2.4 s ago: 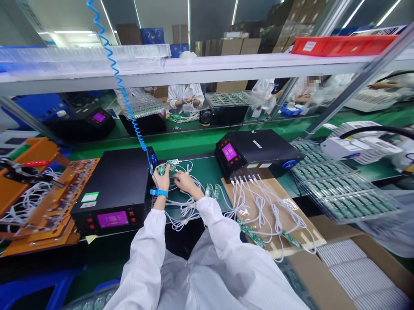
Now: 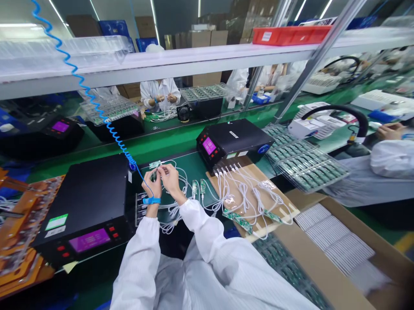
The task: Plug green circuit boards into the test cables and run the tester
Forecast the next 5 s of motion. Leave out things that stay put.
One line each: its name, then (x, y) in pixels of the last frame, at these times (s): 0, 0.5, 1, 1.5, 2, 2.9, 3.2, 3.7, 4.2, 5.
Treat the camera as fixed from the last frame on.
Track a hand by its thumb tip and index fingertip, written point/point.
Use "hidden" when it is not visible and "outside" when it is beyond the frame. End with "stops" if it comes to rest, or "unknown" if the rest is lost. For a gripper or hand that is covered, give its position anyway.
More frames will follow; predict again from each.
green circuit board: hidden hidden (147, 232) (155, 210) (160, 181) (159, 181) (159, 180) (155, 176) (158, 179) (159, 182)
green circuit board: hidden (144, 185) (141, 222) (145, 208) (150, 183) (148, 182) (148, 182) (147, 184) hidden hidden
left hand: (158, 170)/(158, 169) (150, 178)/(147, 176) (150, 217)/(151, 209) (152, 199)/(154, 197) (152, 174)/(152, 176) (151, 173)/(151, 175) (152, 173)/(152, 176) (149, 175)/(151, 178) (160, 176)/(158, 173) (161, 178)/(161, 175)
right hand: (159, 167)/(157, 169) (154, 163)/(152, 162) (162, 171)/(160, 171) (179, 177)/(177, 177) (172, 182)/(171, 182) (170, 183)/(169, 182) (170, 181)/(167, 181) (170, 177)/(168, 176) (164, 178)/(160, 174) (163, 178)/(160, 178)

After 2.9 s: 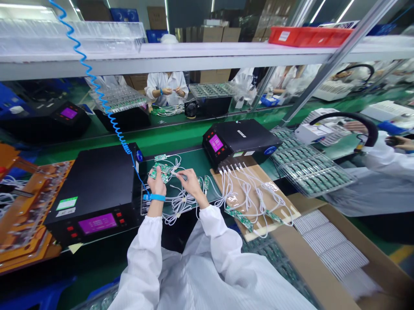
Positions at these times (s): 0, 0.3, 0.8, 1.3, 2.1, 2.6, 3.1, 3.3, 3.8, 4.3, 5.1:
left hand: (158, 164)/(158, 166) (159, 164)/(158, 167) (157, 166)/(158, 170) (167, 168)/(165, 165) (168, 170)/(167, 167) (166, 170)/(165, 167) (167, 169)/(166, 167) (168, 168)/(167, 166) (176, 184)/(172, 184) (181, 178)/(177, 174) (175, 185)/(171, 186)
right hand: (177, 175)/(175, 175) (176, 174)/(173, 174) (176, 170)/(174, 169) (172, 170)/(167, 166) (170, 170)/(167, 169) (169, 171)/(166, 169) (169, 170)/(166, 169) (169, 168)/(166, 169) (167, 166)/(164, 165) (163, 171)/(162, 174) (170, 190)/(168, 184)

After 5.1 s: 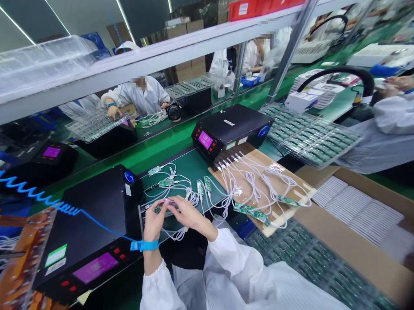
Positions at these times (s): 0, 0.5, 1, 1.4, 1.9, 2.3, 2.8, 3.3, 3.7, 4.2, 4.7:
green circuit board: hidden (161, 210) (157, 214) (169, 202) (162, 200) (162, 200) (160, 201) (160, 202) (159, 203) (162, 208) (162, 208)
left hand: (170, 199)/(169, 201) (147, 191)/(157, 198) (136, 204)/(155, 205) (146, 201)/(162, 197) (162, 197)/(160, 201) (162, 198)/(159, 201) (162, 199)/(159, 205) (164, 200)/(160, 207) (158, 204)/(159, 205) (161, 214)/(156, 211) (159, 216)/(156, 213)
right hand: (168, 206)/(164, 200) (177, 209)/(168, 203) (175, 208)/(171, 210) (174, 202)/(177, 208) (174, 203)/(172, 197) (175, 203)/(171, 202) (174, 204)/(170, 203) (173, 203)/(168, 203) (180, 202)/(174, 201) (163, 218)/(158, 214) (162, 218)/(156, 215)

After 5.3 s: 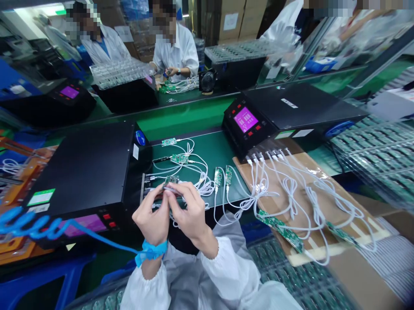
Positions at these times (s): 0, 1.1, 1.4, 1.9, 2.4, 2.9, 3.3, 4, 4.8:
green circuit board: (218, 177) (218, 177) (218, 177) (218, 177) (218, 177) (218, 177) (218, 177) (222, 173) (226, 169)
left hand: (167, 190)/(165, 183) (144, 226)/(109, 215) (135, 228)/(100, 217) (141, 197)/(125, 182) (142, 196)/(128, 184) (138, 195)/(135, 185) (151, 198)/(151, 193) (175, 206)/(174, 202) (228, 167)/(232, 163)
right hand: (171, 192)/(166, 188) (156, 179)/(154, 180) (158, 178)/(156, 179) (158, 186)/(156, 185) (159, 203)/(156, 198) (152, 255)/(140, 260) (183, 235)/(177, 234) (222, 170)/(217, 170) (231, 168)/(229, 168)

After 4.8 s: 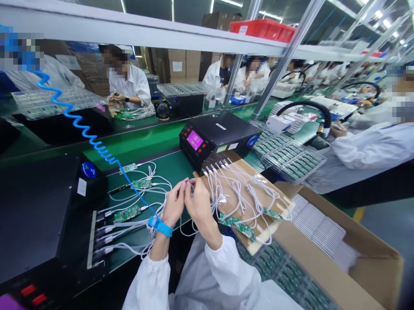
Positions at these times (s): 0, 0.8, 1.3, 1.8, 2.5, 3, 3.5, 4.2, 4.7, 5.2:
green circuit board: (189, 185) (173, 183) (164, 192) (167, 203) hidden hidden hidden hidden (178, 192) (186, 220)
green circuit board: (191, 190) (191, 190) (191, 190) (190, 186) (189, 180) (191, 179) (191, 181) (189, 181) (185, 191) (190, 221)
left hand: (186, 183)/(190, 179) (170, 172)/(173, 169) (169, 175)/(171, 175) (173, 186)/(174, 187) (188, 174)/(191, 173) (195, 177)/(197, 175) (194, 172)/(193, 170) (192, 167)/(190, 165) (189, 176)/(184, 171) (189, 201)/(190, 199)
right hand: (189, 184)/(188, 184) (185, 199)/(180, 197) (185, 195)/(182, 197) (185, 188)/(184, 188) (194, 179)/(193, 179) (197, 180)/(195, 180) (196, 187)/(194, 188) (193, 194)/(189, 193) (189, 193)/(194, 189) (212, 214)/(213, 213)

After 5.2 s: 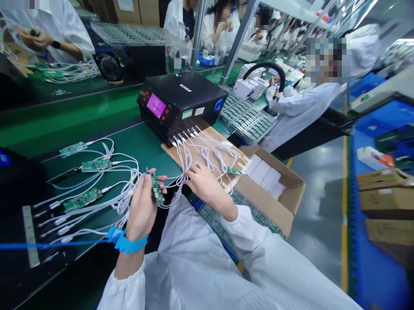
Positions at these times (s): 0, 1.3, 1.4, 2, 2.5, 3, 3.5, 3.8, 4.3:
green circuit board: (157, 191) hidden hidden (205, 174) (201, 174) (201, 179) (202, 195) (202, 210) (200, 193)
green circuit board: (158, 191) hidden hidden (206, 177) (203, 177) (203, 182) (204, 198) (204, 214) (203, 196)
green circuit board: hidden (209, 174) (211, 174) (205, 176) (203, 176) (202, 180) (205, 203) (204, 221) (201, 202)
green circuit board: (198, 183) (198, 183) (198, 183) (198, 183) (198, 183) (198, 183) (198, 183) (198, 183) (209, 182)
left hand: (151, 172)/(155, 170) (215, 171)/(218, 163) (217, 171)/(220, 163) (208, 169)/(205, 163) (205, 169)/(202, 165) (205, 172)/(200, 167) (205, 185)/(204, 185) (206, 195)/(204, 197) (203, 180)/(201, 179)
right hand: (181, 180)/(182, 179) (219, 165)/(225, 176) (220, 166)/(224, 175) (216, 168)/(213, 170) (220, 177)/(215, 177) (218, 178)/(216, 182) (209, 177)/(207, 176) (207, 171)/(202, 169) (213, 184)/(210, 175)

